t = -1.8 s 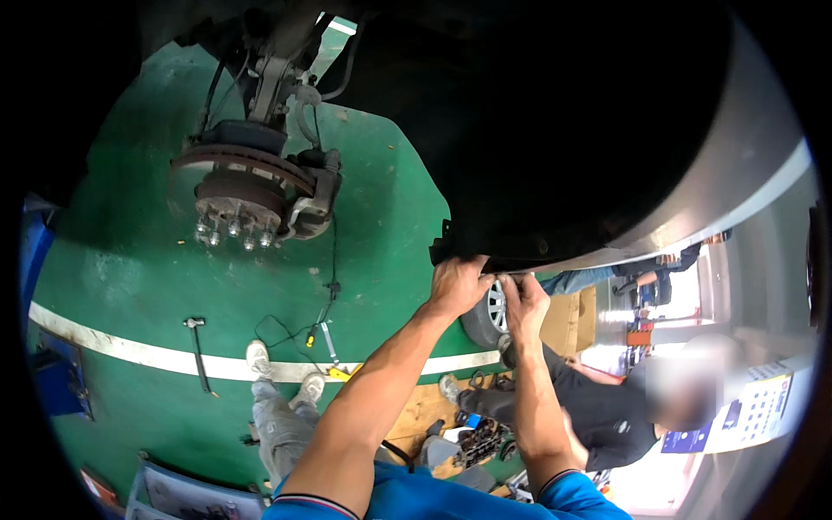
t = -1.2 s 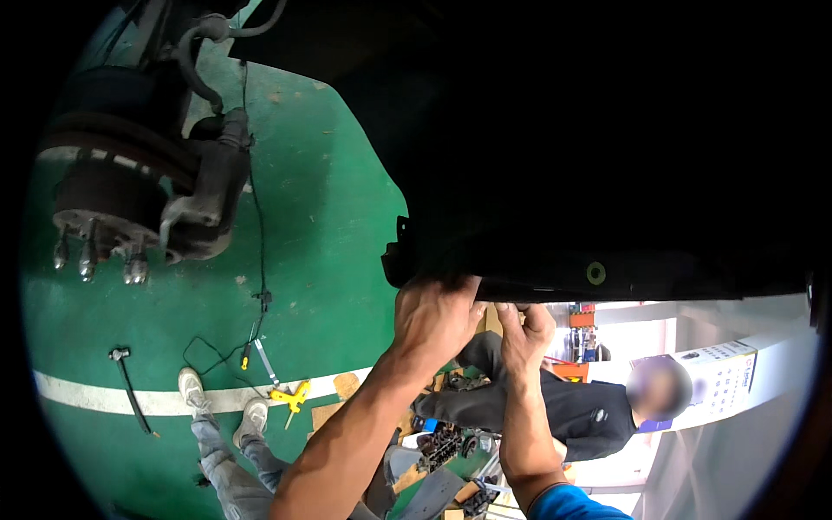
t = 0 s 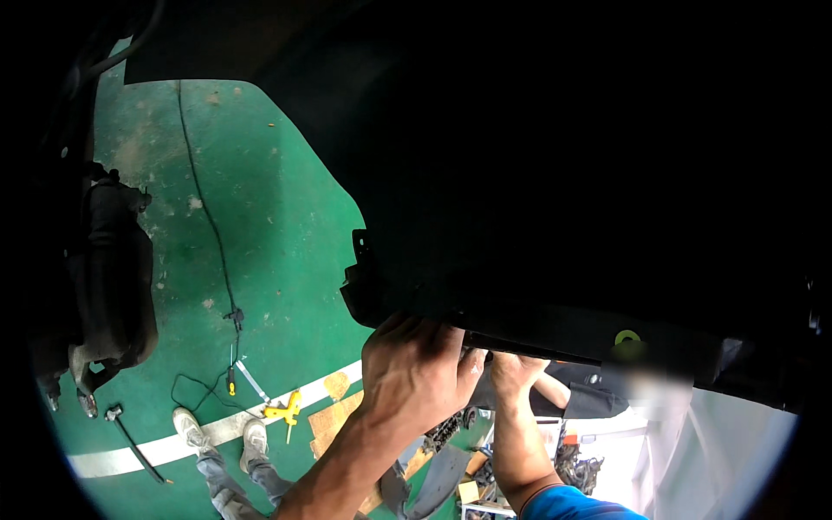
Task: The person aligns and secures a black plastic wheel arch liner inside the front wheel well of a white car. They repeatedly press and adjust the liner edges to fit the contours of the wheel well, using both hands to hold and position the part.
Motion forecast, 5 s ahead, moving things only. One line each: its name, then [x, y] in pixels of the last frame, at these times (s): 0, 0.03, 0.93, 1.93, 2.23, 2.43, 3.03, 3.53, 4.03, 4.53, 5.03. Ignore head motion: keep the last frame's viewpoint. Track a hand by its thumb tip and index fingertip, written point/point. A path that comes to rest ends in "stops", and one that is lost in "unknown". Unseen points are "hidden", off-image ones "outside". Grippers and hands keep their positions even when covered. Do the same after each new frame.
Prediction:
black plastic wheel arch liner: [520, 208] [520, 208] [518, 214] [516, 213] [516, 214] [515, 212] [515, 208] [516, 208] [513, 200] [503, 189] [476, 167]
left hand: [479, 348]/[468, 310] [479, 349]/[467, 310] [481, 347]/[462, 316] [476, 346]/[465, 316] [473, 345]/[466, 315] [475, 343]/[466, 313] [477, 337]/[464, 305] [472, 340]/[464, 307] [474, 336]/[461, 301] [464, 330]/[447, 291] [470, 326]/[447, 281]
right hand: [487, 330]/[505, 315] [489, 330]/[505, 315] [488, 333]/[509, 313] [487, 334]/[495, 317] [485, 329]/[503, 315] [485, 328]/[500, 316] [485, 324]/[495, 310] [486, 324]/[498, 307] [487, 320]/[489, 311] [408, 364]/[411, 361] [396, 467]/[394, 465]

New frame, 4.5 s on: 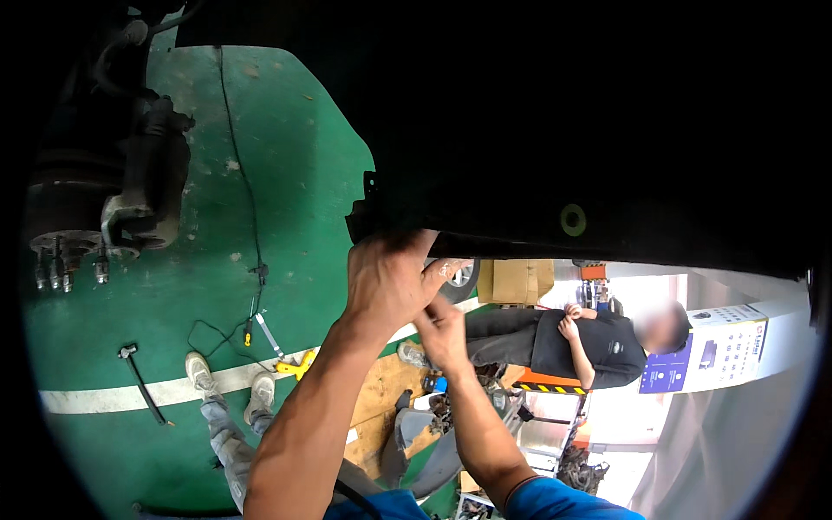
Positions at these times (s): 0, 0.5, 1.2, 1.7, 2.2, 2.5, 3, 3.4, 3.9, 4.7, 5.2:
black plastic wheel arch liner: [494, 130] [467, 108] outside hidden hidden hidden hidden hidden hidden hidden hidden
left hand: [454, 263]/[439, 221] [459, 258]/[440, 212] [442, 244]/[417, 211] [412, 238]/[400, 213] [422, 236]/[413, 211] [413, 230]/[404, 206] [414, 232]/[402, 205] [416, 233]/[402, 208] [413, 235]/[404, 202] [403, 234]/[404, 202] [399, 233]/[402, 200]
right hand: [407, 308]/[411, 306] [391, 429]/[390, 428] [388, 413]/[386, 413] [363, 420]/[359, 418] [408, 330]/[400, 320] [466, 253]/[455, 248] [457, 249]/[459, 250] [457, 251]/[466, 255] [454, 252]/[469, 256] [451, 255]/[475, 260] [447, 253]/[469, 259]

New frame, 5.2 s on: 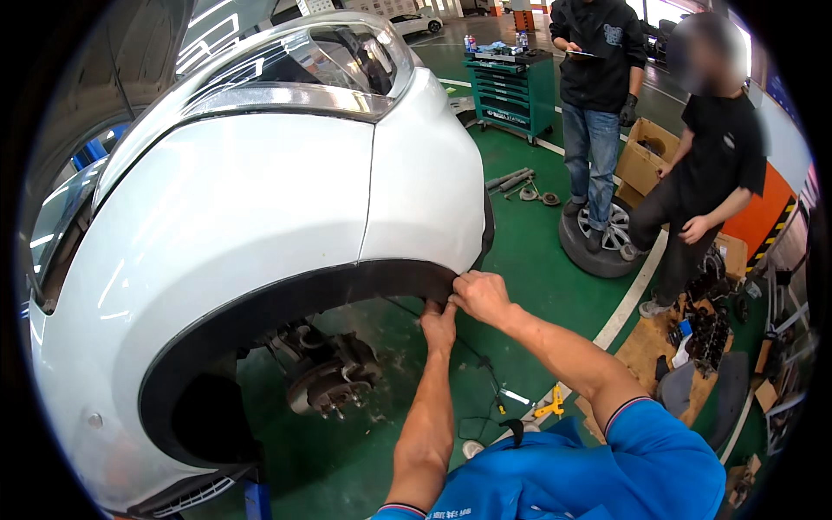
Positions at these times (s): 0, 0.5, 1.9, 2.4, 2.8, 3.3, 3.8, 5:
black plastic wheel arch liner: [279, 305] [279, 307] [268, 300] [265, 299] [256, 300] [255, 300] [255, 299] [276, 290]

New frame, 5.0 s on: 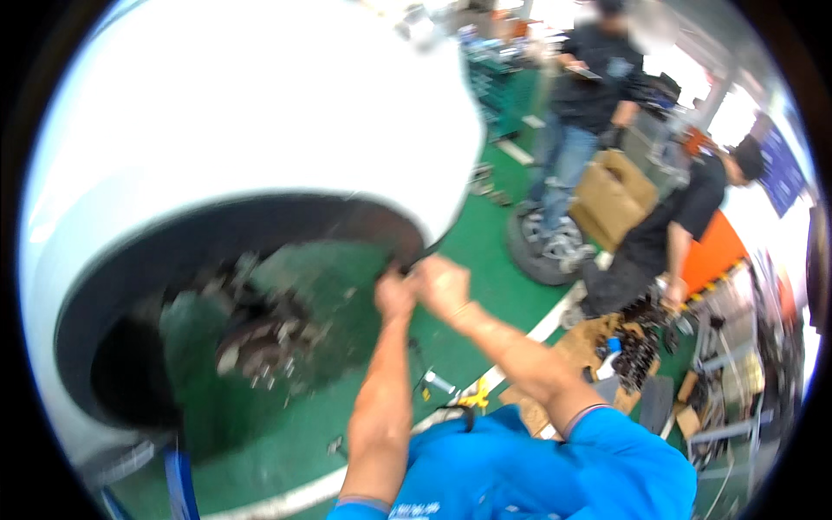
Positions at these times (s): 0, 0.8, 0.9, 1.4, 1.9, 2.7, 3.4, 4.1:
black plastic wheel arch liner: [221, 231] [256, 233] [256, 237] [244, 241] [243, 236] [254, 236] [248, 238] [306, 226]
right hand: [418, 277]/[422, 273] [409, 278]/[416, 275] [408, 277]/[416, 274] [414, 272]/[420, 269] [411, 275]/[416, 271] [427, 262]/[433, 261] [540, 303]/[541, 303] [621, 316]/[619, 320]

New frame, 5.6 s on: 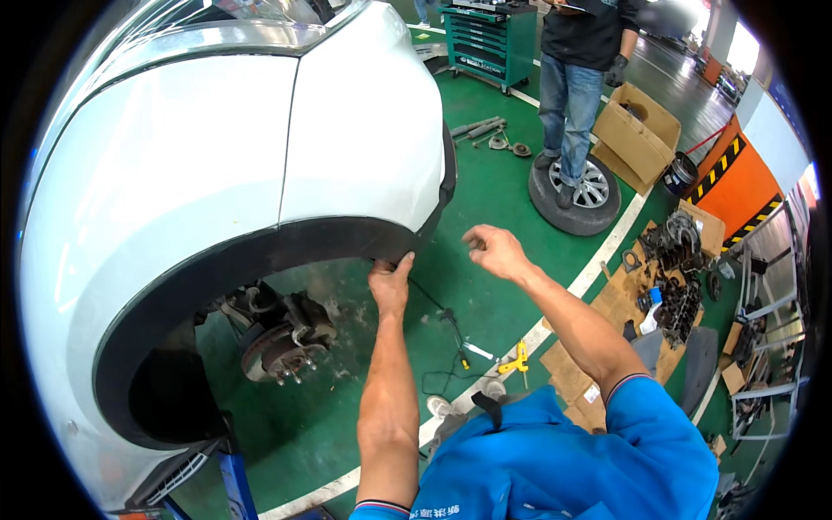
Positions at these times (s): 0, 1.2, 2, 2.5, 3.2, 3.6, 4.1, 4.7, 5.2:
black plastic wheel arch liner: [227, 266] [223, 264] [249, 219] [256, 277] [245, 272] [244, 265] [257, 255] [257, 251] [266, 248]
small metal hand tool: [474, 243] hidden hidden hidden hidden hidden hidden hidden [428, 273]
right hand: [476, 253]/[471, 238] [409, 255]/[421, 249] [416, 251]/[424, 246] [423, 256]/[431, 250] [405, 261]/[415, 258] [402, 260]/[412, 257] [401, 261]/[409, 256] [403, 258]/[409, 255] [433, 290]/[434, 289]

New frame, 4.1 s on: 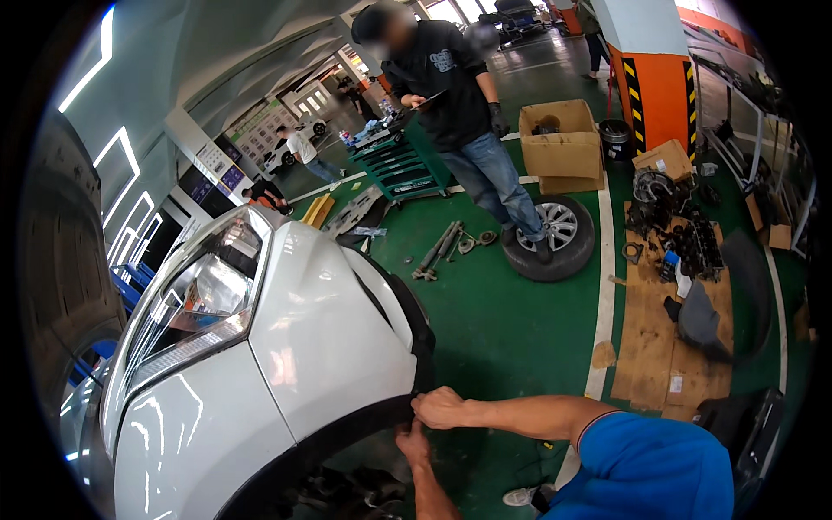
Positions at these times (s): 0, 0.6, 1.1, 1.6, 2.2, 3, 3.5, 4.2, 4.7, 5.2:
black plastic wheel arch liner: [306, 455] [303, 453] [308, 449] [298, 466] [290, 465] [290, 467] [290, 464] [291, 460] [291, 456] [291, 470]
right hand: [418, 413]/[423, 406] [417, 411]/[422, 406] [460, 419]/[462, 416] [617, 431]/[621, 431] [579, 419]/[584, 419] [592, 429]/[594, 428] [598, 435]/[603, 432] [597, 433]/[599, 432] stops

